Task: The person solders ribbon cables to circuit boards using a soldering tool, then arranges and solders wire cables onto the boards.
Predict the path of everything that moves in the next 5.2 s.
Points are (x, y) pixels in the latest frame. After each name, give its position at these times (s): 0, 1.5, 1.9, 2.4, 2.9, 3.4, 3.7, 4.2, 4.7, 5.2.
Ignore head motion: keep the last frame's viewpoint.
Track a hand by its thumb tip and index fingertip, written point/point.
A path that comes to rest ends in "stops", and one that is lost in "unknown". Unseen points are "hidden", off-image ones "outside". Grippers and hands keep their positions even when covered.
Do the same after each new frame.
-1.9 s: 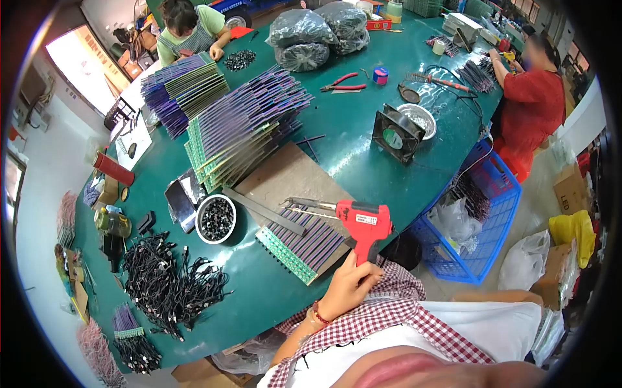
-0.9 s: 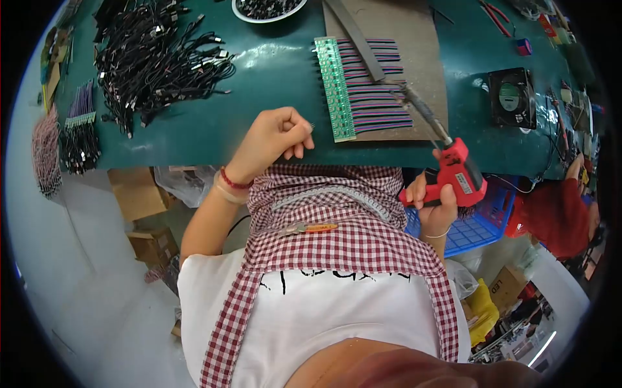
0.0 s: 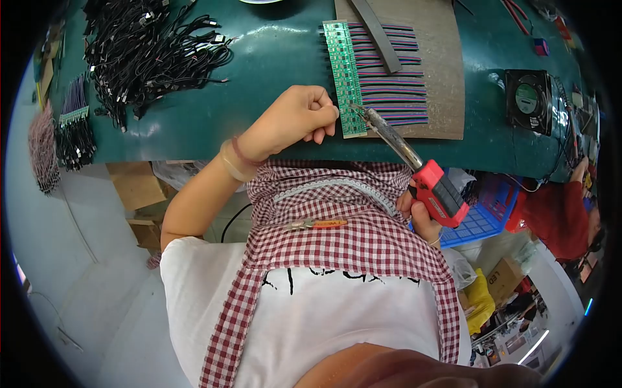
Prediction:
red soldering gun: (434, 188) (429, 192) (428, 191) (441, 190) (430, 191) (452, 184) (481, 176) (493, 172) (502, 162) (462, 131)
left hand: (338, 111)/(330, 119) (337, 111)/(329, 119) (337, 111)/(329, 118) (335, 112)/(329, 119) (335, 112)/(329, 120) (335, 112)/(329, 119) (314, 79)/(309, 84) outside outside (403, 161)/(409, 157)
right hand: (411, 204)/(409, 180) (403, 208)/(403, 189) (401, 206)/(401, 196) (416, 207)/(416, 178) (404, 209)/(408, 182) (429, 200)/(423, 172) (463, 193)/(455, 165) (477, 189)/(469, 164) (485, 181)/(481, 155) (428, 170)/(424, 150)

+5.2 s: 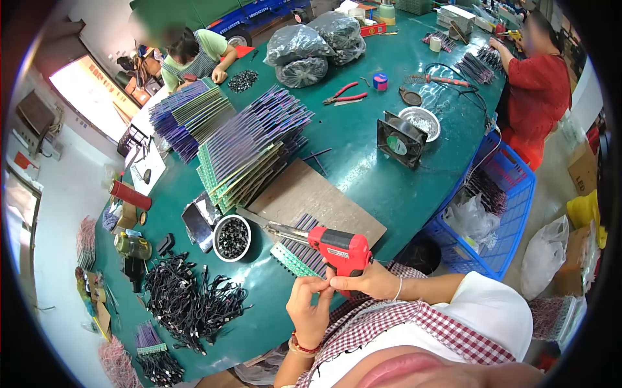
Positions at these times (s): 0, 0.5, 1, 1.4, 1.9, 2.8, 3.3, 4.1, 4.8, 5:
red soldering gun: (336, 248) (334, 268) (326, 287) (334, 288) (394, 248) (401, 269) (403, 271) (407, 269) (395, 254) (395, 248)
small black component: (328, 282) hidden hidden hidden (316, 295) (312, 289) (312, 290) (312, 290) (310, 290) hidden
left hand: (331, 286)/(325, 283) (334, 296)/(332, 292) (334, 306)/(330, 305) (335, 306)/(334, 306) (314, 296)/(316, 300) (311, 288)/(312, 294) (311, 289)/(310, 295) (310, 288)/(309, 295) (253, 261)/(254, 262) (236, 240)/(232, 238)
right hand: (332, 281)/(330, 274) (343, 291)/(336, 268) (342, 306)/(327, 282) (346, 306)/(332, 283) (386, 276)/(380, 260) (398, 294)/(390, 283) (398, 296)/(394, 291) (400, 298)/(394, 287) (388, 278)/(382, 264) (387, 271)/(381, 259)

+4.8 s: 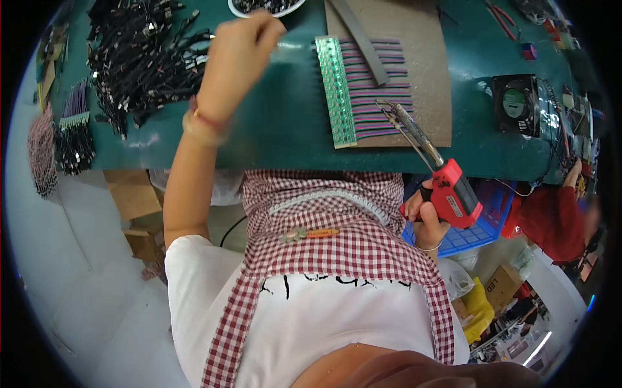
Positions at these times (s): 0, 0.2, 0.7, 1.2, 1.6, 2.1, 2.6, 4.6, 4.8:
red soldering gun: (452, 190) (464, 189) (477, 169) (436, 155) (377, 175) (434, 190) (426, 199) (428, 203) (436, 199)
small black component: hidden hidden (312, 16) (389, 191) (356, 185) (331, 141) (333, 141) (329, 140) (328, 139)
left hand: (286, 36)/(284, 39) outside (301, 18)/(306, 14) (382, 195)/(391, 191) (348, 192)/(346, 186) (328, 142)/(327, 149) (331, 140)/(324, 148) (327, 139)/(320, 146) (325, 138)/(318, 146)
right hand: (426, 205)/(426, 181) (438, 201)/(437, 178) (448, 184)/(449, 156) (389, 192)/(401, 149) (360, 193)/(374, 162) (407, 213)/(411, 186) (399, 218)/(404, 199) (404, 219)/(407, 193) (410, 215)/(412, 188)

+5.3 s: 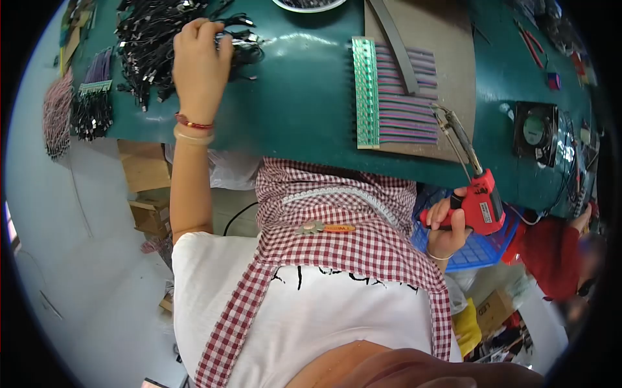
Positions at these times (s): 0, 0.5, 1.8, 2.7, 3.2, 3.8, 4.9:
red soldering gun: (481, 200) (504, 193) (518, 178) (520, 180) (521, 180) (525, 183) (523, 174)
bunch of black USB cables: (231, 47) (234, 70) (240, 80) (269, 60) stops
bunch of black USB cables: hidden hidden (172, 85) (192, 67) (192, 44) (260, 86) (249, 63)
black USB cable: hidden hidden hidden hidden hidden (334, 115) (307, 112)
left hand: (243, 42)/(238, 31) (233, 56)/(229, 37) (197, 106)/(213, 89) (185, 62)/(166, 42) (182, 57)/(172, 43) (268, 88)/(251, 64) (306, 84)/(289, 89)
right hand: (462, 210)/(459, 185) (486, 201)/(480, 179) (500, 185)/(494, 161) unknown

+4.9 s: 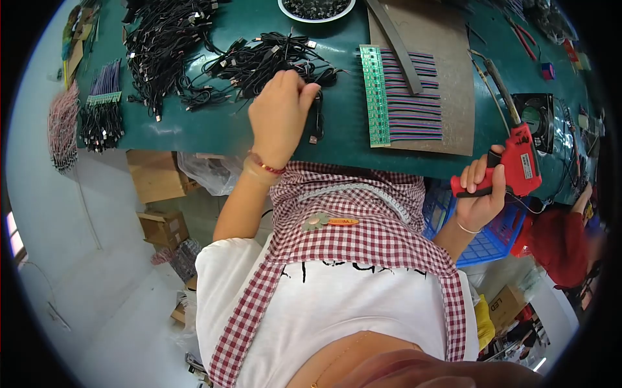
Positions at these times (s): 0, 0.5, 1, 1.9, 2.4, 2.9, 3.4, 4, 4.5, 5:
red soldering gun: (520, 157) (505, 126) (463, 106) (455, 111) (460, 104) (439, 93) (465, 102) (499, 118) (498, 129) (478, 131)
black USB cable: (317, 114) (324, 78) (382, 130) (381, 138) (387, 132) (391, 129) (364, 108) (357, 84) (344, 52) (349, 45)
left hand: (314, 88)/(298, 94) (329, 82)/(325, 84) (393, 128)/(385, 121) (396, 140)/(393, 133) (397, 131)/(395, 126) (397, 126)/(398, 126) (374, 111)/(376, 109) (350, 63)/(346, 63) (352, 48)/(349, 45) (351, 44)/(350, 40)
right hand: (503, 166)/(495, 144) (468, 145)/(472, 116) (420, 128)/(424, 119) (415, 134)/(420, 122) (416, 135)/(422, 121) (425, 137)/(439, 99) (444, 134)/(445, 122) (481, 140)/(465, 138) (484, 146)/(470, 144) (456, 143)/(455, 126)

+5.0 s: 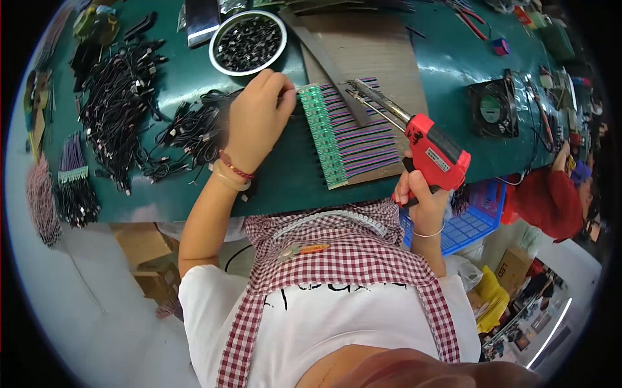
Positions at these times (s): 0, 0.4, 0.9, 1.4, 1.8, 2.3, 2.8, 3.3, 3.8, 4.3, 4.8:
red soldering gun: (433, 151) (410, 137) (408, 138) (401, 142) (411, 142) (404, 150) (411, 149) (442, 141) (452, 150) (460, 154) (435, 150)
black USB cable: (286, 95) (298, 94) (307, 91) hidden hidden hidden hidden (294, 92) (277, 101) stops
left hand: (288, 92)/(286, 89) (298, 91)/(293, 90) (302, 91)/(298, 91) (305, 92)/(300, 92) (303, 96)/(302, 90) (303, 92)/(301, 89) (304, 92)/(301, 89) (275, 102)/(281, 94) (262, 115)/(260, 107) (250, 139)/(240, 128) (311, 164)/(317, 163)
right hand: (412, 170)/(409, 150) (389, 161)/(390, 151) (387, 161)/(388, 148) (378, 166)/(385, 163) (386, 167)/(388, 166) (381, 174)/(386, 163) (388, 171)/(391, 155) (416, 163)/(415, 145) (427, 170)/(425, 152) (436, 173)/(430, 156) (407, 181)/(408, 163)

